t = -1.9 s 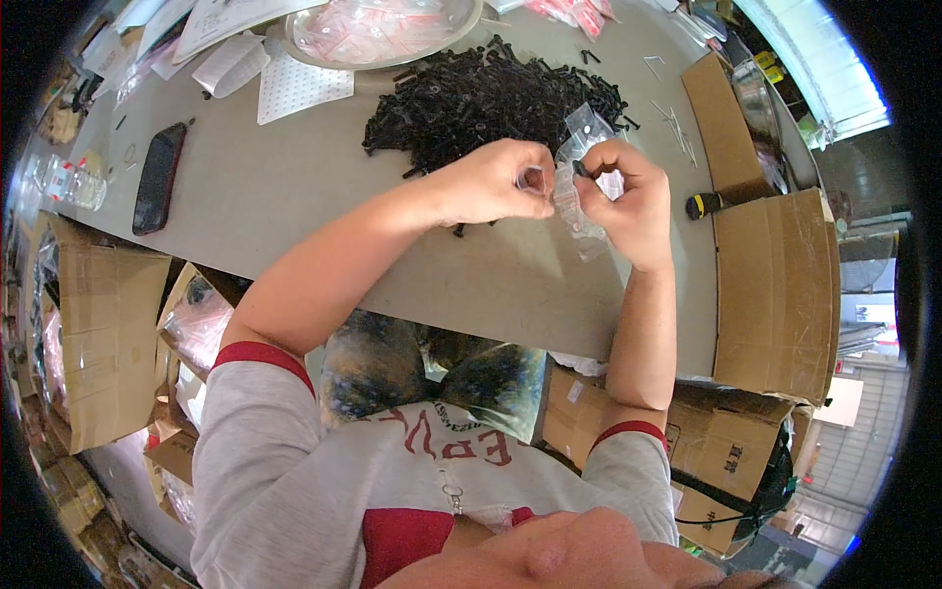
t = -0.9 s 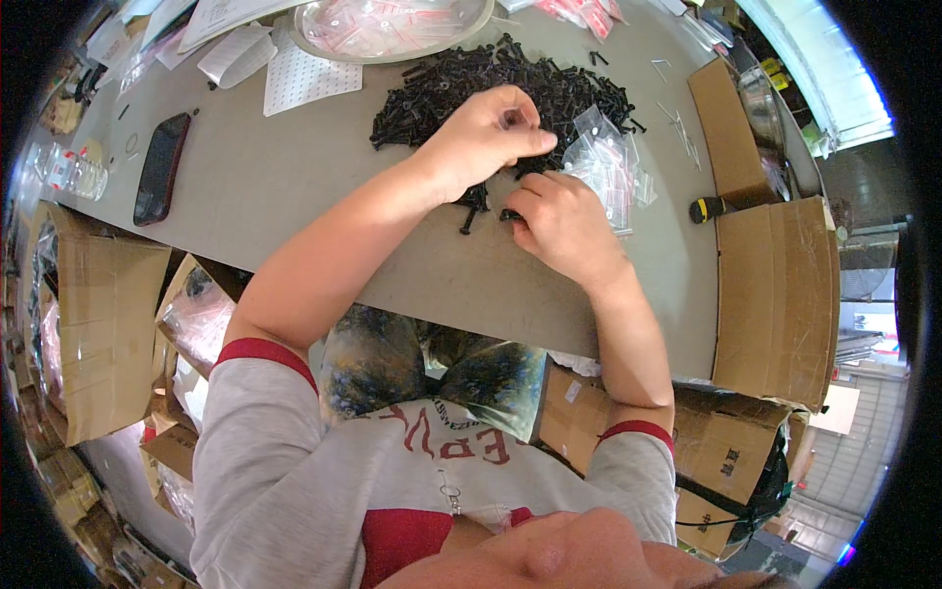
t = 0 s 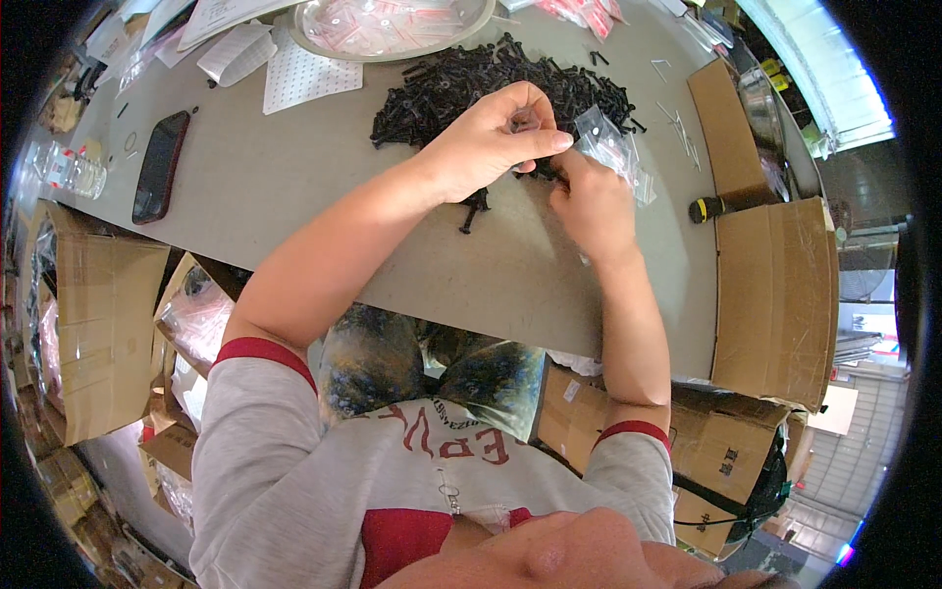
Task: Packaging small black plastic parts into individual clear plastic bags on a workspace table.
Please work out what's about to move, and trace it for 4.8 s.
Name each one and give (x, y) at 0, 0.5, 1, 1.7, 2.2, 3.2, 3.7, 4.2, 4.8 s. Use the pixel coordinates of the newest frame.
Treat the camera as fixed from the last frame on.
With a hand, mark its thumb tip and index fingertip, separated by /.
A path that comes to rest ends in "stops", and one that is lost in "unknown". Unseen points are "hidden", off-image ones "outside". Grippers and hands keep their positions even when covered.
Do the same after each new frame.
small clear zip bag: (524, 122) (528, 143) (538, 170) (539, 187) (548, 179) (826, 218) hidden hidden hidden
small clear zip bag: hidden hidden hidden hidden hidden hidden hidden (573, 189) (532, 150)
left hand: (565, 141)/(554, 132) (567, 168)/(550, 160) (562, 208)/(549, 191) (565, 226)/(572, 197) (561, 154)/(557, 158) (554, 161)/(546, 156) (557, 166)/(555, 154) (571, 182)/(570, 157) (540, 123)/(536, 128)
right hand: (564, 185)/(566, 171) (553, 176)/(554, 167) (561, 164)/(565, 144) (558, 194)/(561, 184) (569, 171)/(576, 166) (811, 229)/(814, 224) (599, 230)/(610, 220) (593, 179)/(597, 180) (571, 207)/(562, 184)

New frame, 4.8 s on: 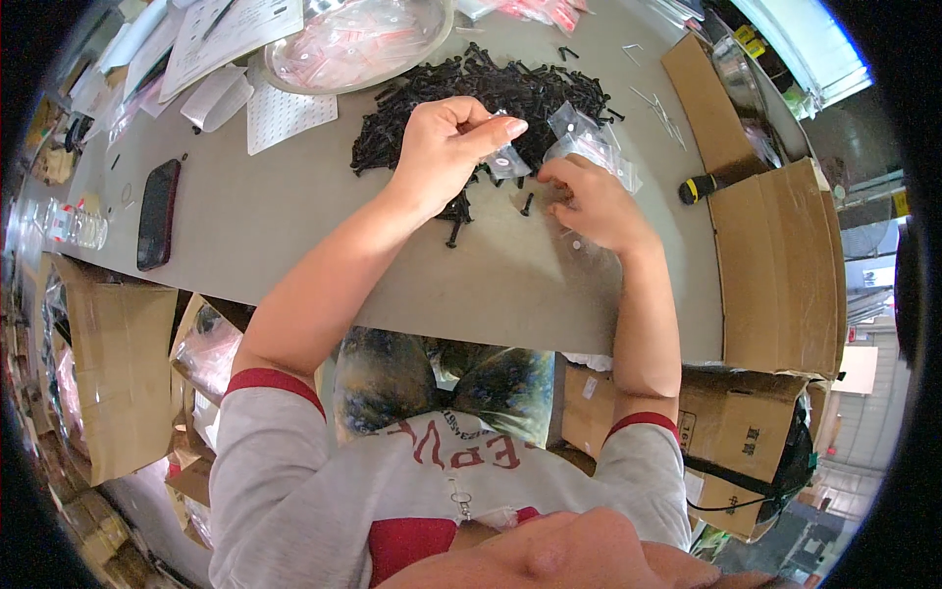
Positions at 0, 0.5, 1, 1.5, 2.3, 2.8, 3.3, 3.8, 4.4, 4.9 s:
small clear zip bag: (506, 156) (490, 131) (508, 148) (485, 124) (504, 146) (496, 140) (511, 168) (489, 133) (491, 136) (513, 177)
small black plastic screws: hidden (499, 178) (562, 144) hidden hidden hidden hidden hidden hidden hidden
small black plastic screws: hidden hidden hidden hidden hidden (536, 171) (555, 154) hidden hidden hidden
left hand: (510, 129)/(508, 134) (516, 112)/(510, 123) (543, 177)/(514, 156) (529, 124)/(516, 127) (540, 165)/(521, 156) (536, 143)/(524, 147) (541, 193)/(526, 184) (530, 137)/(518, 142) (529, 150)/(513, 146) (544, 207)/(542, 188)
right hand: (556, 207)/(544, 185) (514, 189)/(512, 182) (551, 160)/(564, 140) (547, 187)/(544, 165) (556, 170)/(551, 139) (532, 180)/(539, 162) (556, 167)/(567, 152) (537, 197)/(529, 174) (537, 172)/(540, 143) (537, 180)/(540, 153)

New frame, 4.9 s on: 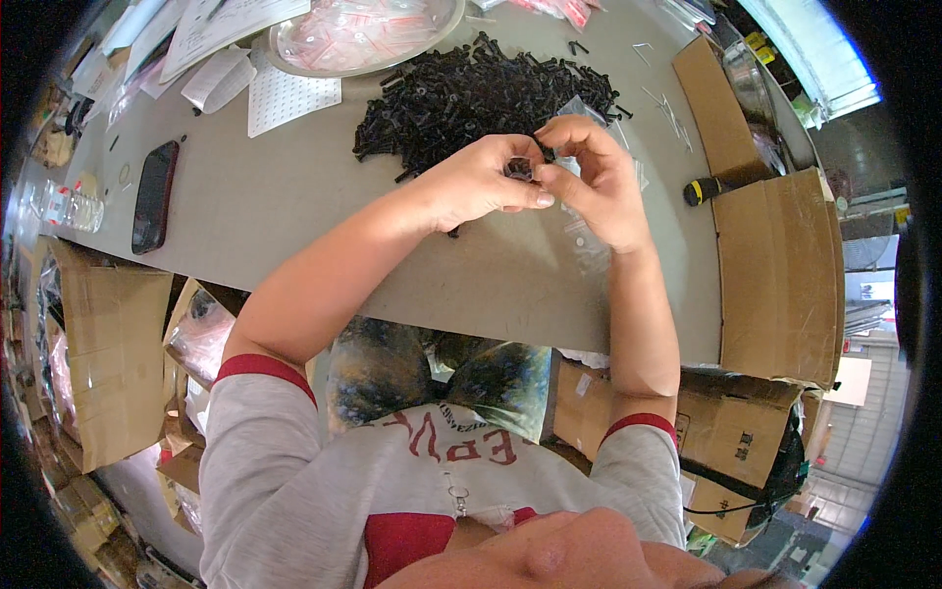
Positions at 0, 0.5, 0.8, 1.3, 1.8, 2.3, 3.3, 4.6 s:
small clear zip bag: (518, 169) (527, 172) (520, 187) (544, 170) (534, 183) (547, 181) hidden hidden
left hand: (549, 201)/(547, 182) (552, 206)/(556, 187) (552, 225)/(559, 194) (549, 160)/(549, 155) (540, 165)/(534, 165) (539, 167)/(530, 167) (536, 180)/(534, 158) (523, 127)/(503, 137)
right hand: (543, 173)/(548, 146) (550, 178)/(549, 160) (533, 196)/(525, 180) (558, 165)/(566, 162) (548, 178)/(553, 170) (563, 172)/(568, 173) (589, 226)/(592, 214) (535, 187)/(533, 171)

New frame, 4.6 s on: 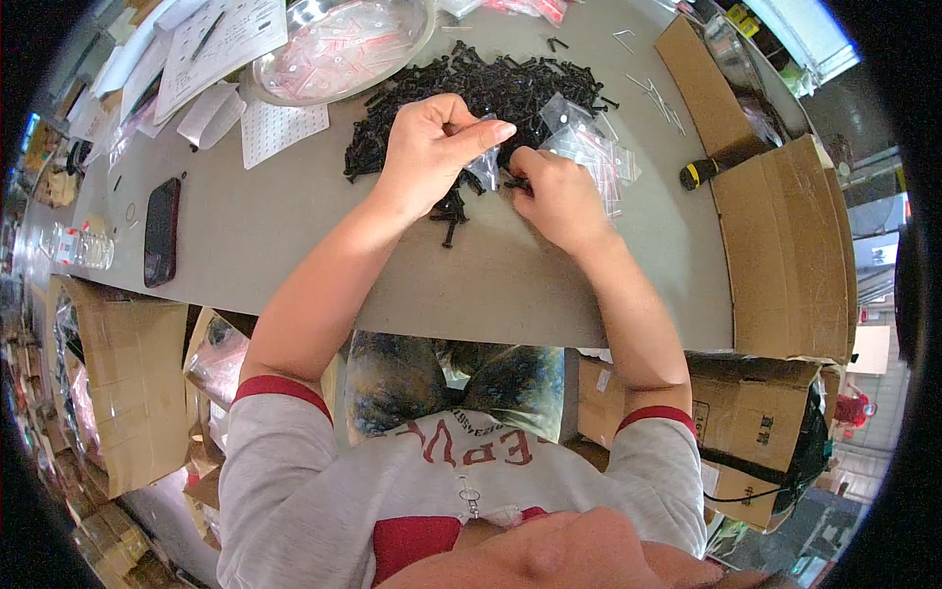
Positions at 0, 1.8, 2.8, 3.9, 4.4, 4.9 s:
small clear zip bag: (483, 159) (477, 136) (473, 131) (476, 132) (485, 142) (507, 179)
left hand: (502, 131)/(485, 143) (521, 145)/(505, 137) (517, 141)/(503, 138) (520, 150)/(504, 139) (527, 163)/(510, 152) (540, 218)/(533, 194)
right hand: (526, 188)/(522, 172) (507, 188)/(499, 171) (529, 174)/(525, 159) (527, 169)/(522, 145) (514, 166)/(518, 158) (535, 161)/(538, 133)

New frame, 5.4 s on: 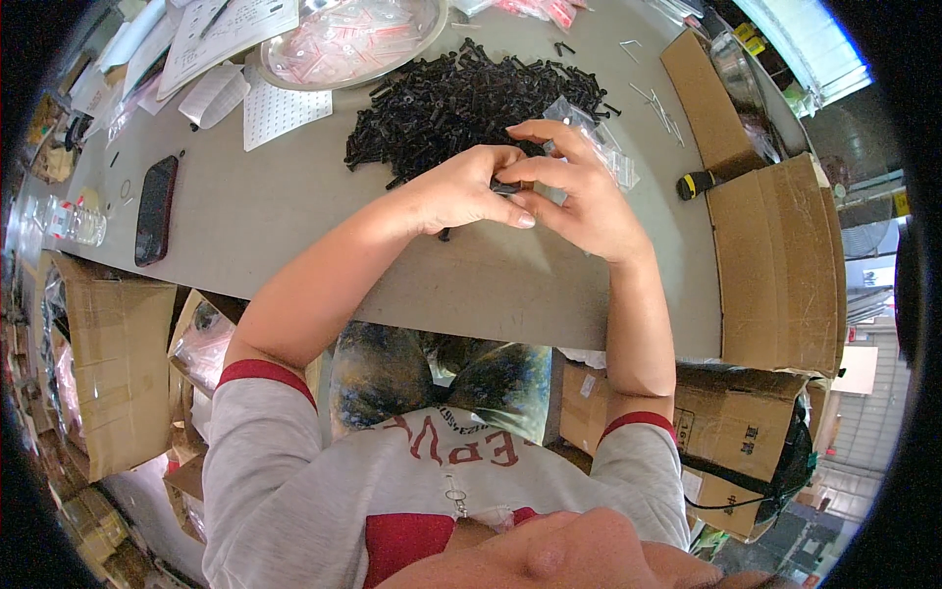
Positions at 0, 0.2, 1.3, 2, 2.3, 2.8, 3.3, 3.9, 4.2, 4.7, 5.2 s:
small clear zip bag: (506, 186) (509, 184) (544, 206) (520, 174) (529, 164) (771, 154) (722, 181) (673, 208) (652, 219) (838, 178) hidden
small clear zip bag: hidden hidden hidden hidden hidden hidden hidden (538, 156) (536, 149) (505, 140) (484, 131)
left hand: (529, 224)/(529, 192) (529, 226)/(533, 191) (517, 139)/(516, 136) (520, 156)/(513, 158) (519, 139)/(513, 140) (509, 148)/(501, 150) (522, 159)/(515, 153) (524, 171)/(515, 171) (517, 144)/(520, 144) (499, 110)/(505, 116) (497, 102)/(495, 109)
right hand: (527, 199)/(520, 176) (533, 193)/(529, 172) (552, 185)/(548, 187) (534, 168)/(541, 164) (545, 173)/(552, 174) (792, 178)/(796, 174) (576, 209)/(586, 197) (579, 183)/(575, 168) (651, 222)/(653, 206) (811, 186)/(833, 189) (523, 174)/(519, 157)

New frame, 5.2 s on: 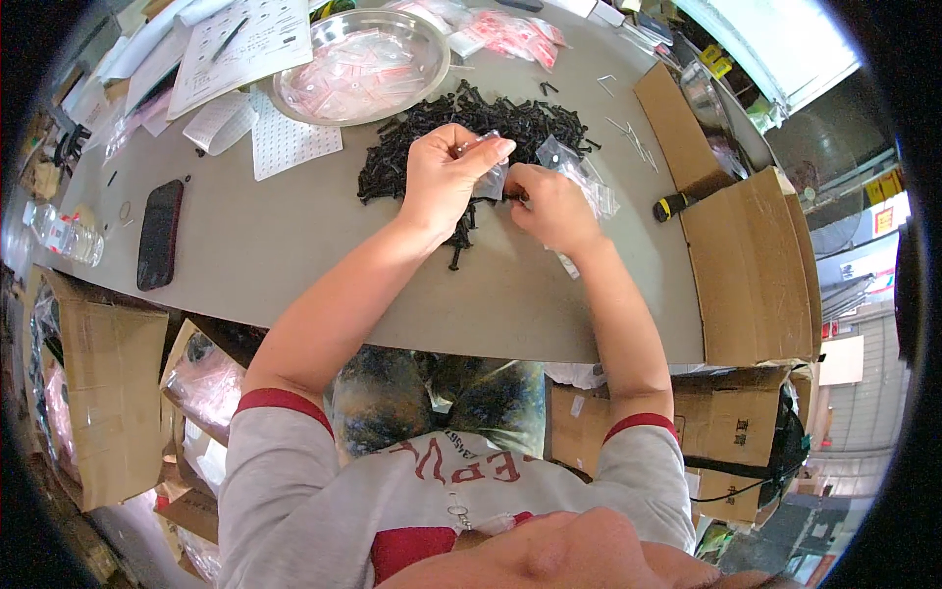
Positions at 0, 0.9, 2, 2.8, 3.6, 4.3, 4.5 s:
small clear zip bag: (489, 169) (506, 205) (482, 163) (499, 192) (504, 202) (456, 145) (456, 146)
left hand: (501, 143)/(498, 149) (538, 224)/(529, 217) (513, 163)/(503, 162) (534, 207)/(521, 209) (532, 225)/(524, 212) (493, 134)/(480, 139) (496, 136)/(482, 141)
right hand: (518, 207)/(513, 191) (532, 192)/(527, 172) (525, 198)/(525, 186) (530, 186)/(528, 173) (524, 192)/(539, 165) (494, 228)/(488, 213) (504, 226)/(497, 212)

